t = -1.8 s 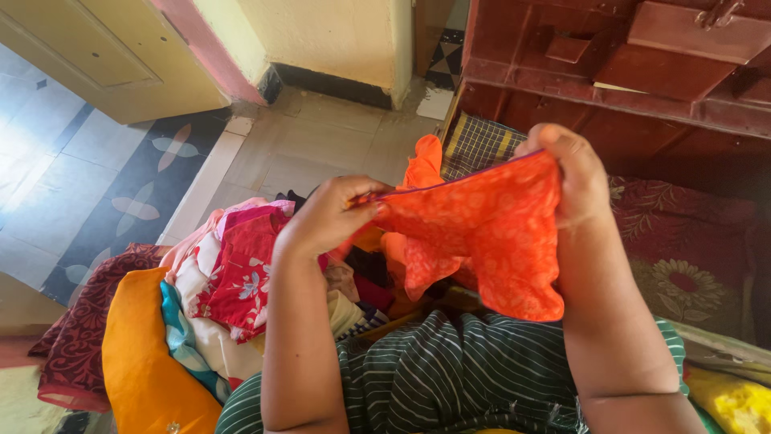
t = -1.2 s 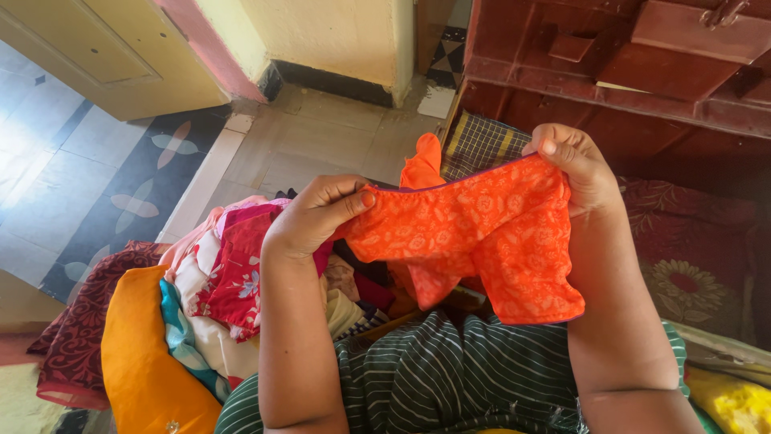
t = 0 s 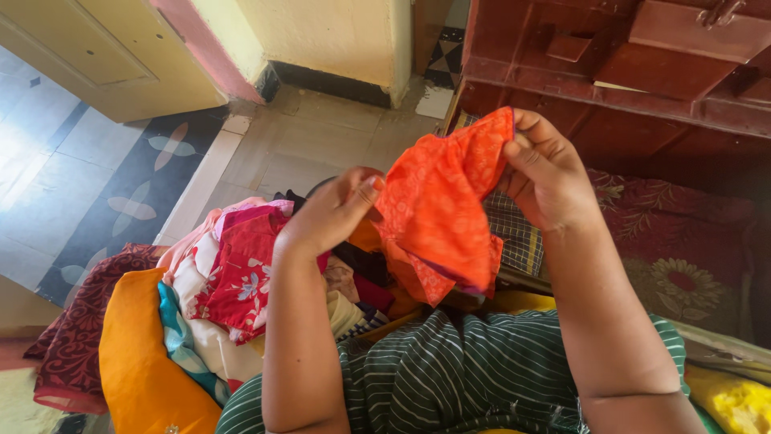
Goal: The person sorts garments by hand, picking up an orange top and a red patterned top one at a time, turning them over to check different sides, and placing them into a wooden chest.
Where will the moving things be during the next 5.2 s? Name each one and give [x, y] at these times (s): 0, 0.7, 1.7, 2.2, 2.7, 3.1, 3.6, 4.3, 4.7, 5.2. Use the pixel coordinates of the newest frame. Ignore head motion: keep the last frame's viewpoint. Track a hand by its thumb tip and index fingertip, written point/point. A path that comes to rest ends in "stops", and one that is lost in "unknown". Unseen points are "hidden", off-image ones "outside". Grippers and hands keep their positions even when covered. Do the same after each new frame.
orange floral top with purple trim: [440, 207] [418, 231] [333, 251] [363, 254] [399, 225] [381, 218] [465, 244] [372, 199] [369, 199] [380, 203]
left hand: [378, 180]/[377, 178] [386, 170]/[375, 152] [194, 165]/[197, 152] [249, 173]/[260, 169] [375, 176]/[371, 152] [474, 213]/[474, 203] [477, 211]/[464, 206] [273, 144]/[279, 142] [285, 163]/[281, 149] [316, 156]/[314, 158]
right hand: [512, 142]/[505, 120] [440, 197]/[431, 175] [420, 232]/[412, 220] [429, 204]/[421, 192] [463, 173]/[448, 162] [423, 210]/[411, 203] [427, 199]/[419, 200] [487, 190]/[483, 173] [476, 201]/[484, 116] [496, 144]/[495, 145]

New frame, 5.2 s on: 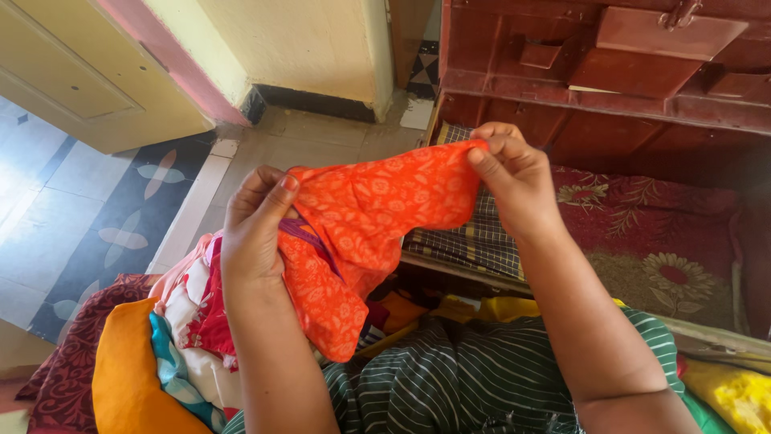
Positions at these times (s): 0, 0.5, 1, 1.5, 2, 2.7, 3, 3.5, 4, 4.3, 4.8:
orange floral top with purple trim: [359, 223] [377, 219] [382, 219] [383, 225] [397, 225] [381, 235] [364, 234] [351, 253] [356, 237] [353, 235] [367, 246]
left hand: [292, 181]/[290, 183] [335, 191]/[332, 167] [345, 194]/[339, 184] [349, 198]/[349, 187] [382, 198]/[377, 185] [331, 203]/[328, 194] [296, 202]/[293, 187] [270, 223]/[276, 215] [265, 185]/[261, 176] [274, 193]/[269, 180] [309, 198]/[305, 189]
right hand: [468, 158]/[468, 160] [493, 138]/[491, 133] [498, 161]/[513, 105] [491, 146]/[496, 141] [504, 144]/[511, 137] [491, 193]/[475, 156] [466, 233]/[432, 173] [421, 283]/[400, 273] [455, 256]/[429, 167] [453, 244]/[438, 160] [507, 235]/[430, 166]

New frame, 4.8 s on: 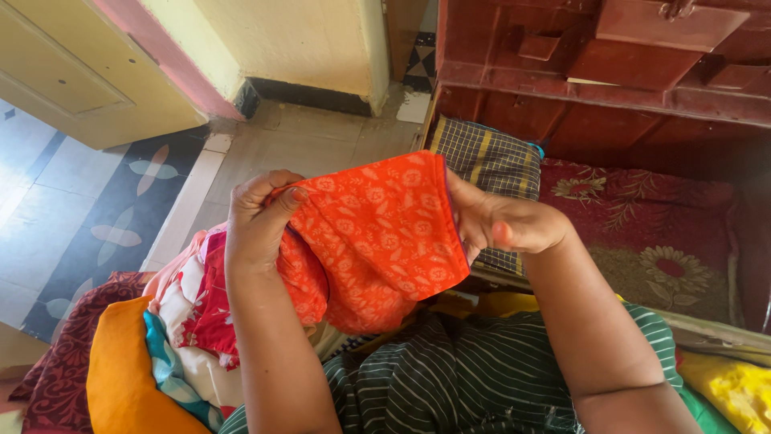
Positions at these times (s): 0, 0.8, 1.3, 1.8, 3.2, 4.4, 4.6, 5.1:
orange floral top with purple trim: [365, 241] [363, 233] [375, 222] [386, 264] [408, 287] [401, 224] [401, 215] [376, 253]
left hand: [306, 193]/[302, 184] [321, 187]/[318, 182] [328, 200]/[328, 185] [401, 209]/[394, 198] [246, 187]/[244, 181] [236, 175]/[238, 160] [222, 165]/[219, 155] [239, 162]/[228, 166]
right hand: [507, 230]/[428, 160] [446, 179]/[430, 175] [488, 152]/[478, 138] [401, 240]/[396, 177] [528, 130]/[549, 123] [538, 121]/[561, 121] [544, 121]/[558, 127] [448, 326]/[439, 323]

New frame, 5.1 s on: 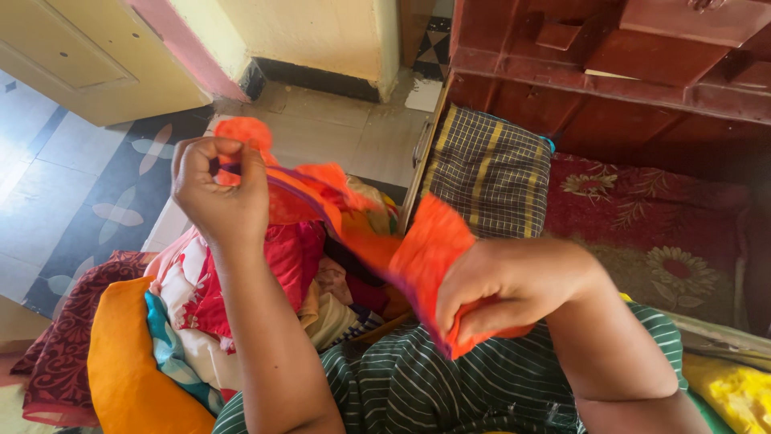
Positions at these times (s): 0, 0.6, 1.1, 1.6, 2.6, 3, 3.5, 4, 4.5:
orange floral top with purple trim: [385, 247] [423, 264] [431, 251] [370, 222] [342, 203] [340, 203] [345, 203] [340, 206] [380, 204]
left hand: [246, 147]/[234, 151] [410, 193]/[423, 171] [409, 204]/[425, 173] [314, 168]/[315, 138] [268, 152]/[249, 133] [250, 144]/[227, 127] [266, 148]/[248, 131] [254, 148]/[230, 134] [281, 156]/[269, 142]
right hand: [459, 326]/[450, 323] [426, 212]/[428, 203] [432, 207]/[443, 196] [416, 250]/[437, 240] [423, 178]/[411, 181] [421, 194]/[423, 155] [452, 176]/[451, 165] [447, 203]/[435, 200] [479, 177]/[486, 161]

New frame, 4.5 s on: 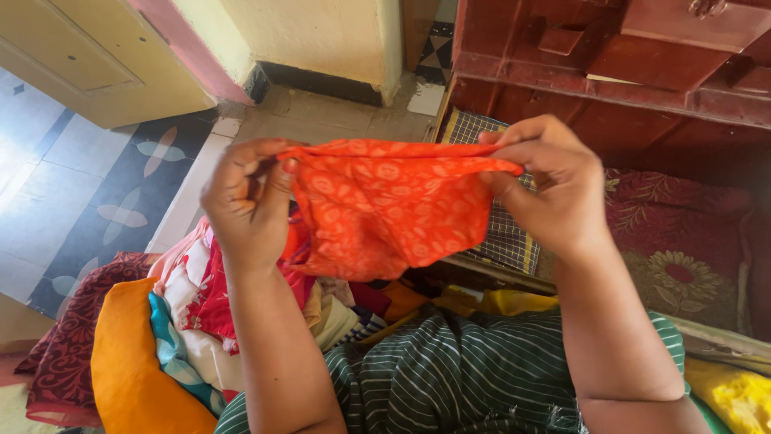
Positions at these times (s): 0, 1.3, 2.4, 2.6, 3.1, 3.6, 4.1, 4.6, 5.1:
orange floral top with purple trim: [383, 205] [453, 229] [511, 242] [537, 236] [569, 217] [545, 210] [475, 257] [507, 123] [482, 183]
left hand: [285, 158]/[273, 144] [358, 236]/[388, 218] [434, 253]/[440, 229] [448, 237]/[449, 227] [471, 254]/[472, 232] [424, 234]/[424, 219] [380, 275]/[391, 246] [384, 217]/[380, 201] [384, 195]/[378, 186]
right hand: [481, 178]/[489, 162] [564, 145]/[575, 138] [541, 207]/[538, 182] [581, 188]/[589, 164] [636, 152]/[655, 152] [632, 115]/[656, 123] [590, 133]/[599, 124] [608, 112]/[613, 98] [595, 101]/[598, 98]

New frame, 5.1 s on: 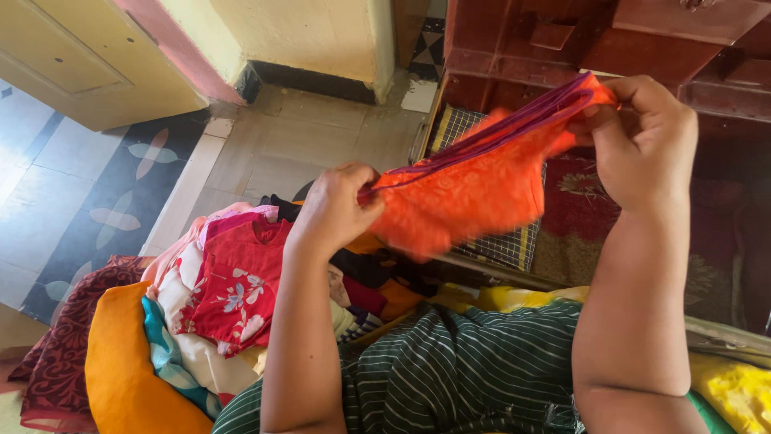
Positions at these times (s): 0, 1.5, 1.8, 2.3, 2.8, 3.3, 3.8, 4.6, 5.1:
orange floral top with purple trim: [476, 181] [494, 159] [445, 182] [439, 225] [444, 229] [439, 231] [436, 234] [429, 221] [424, 221]
left hand: [379, 194]/[372, 184] [365, 179]/[373, 154] [362, 215]/[374, 203] [367, 206]/[368, 195] [431, 209]/[402, 177] [368, 207]/[394, 215] [370, 200]/[385, 206] [378, 183]/[365, 192] [378, 184]/[369, 189]
right hand: [588, 97]/[591, 94] [602, 114]/[606, 109] [515, 246]/[497, 227] [494, 278]/[478, 273] [489, 284]/[484, 283] [492, 286]/[483, 285] [494, 292]/[482, 288] [491, 285]/[472, 277] [484, 284]/[464, 275]

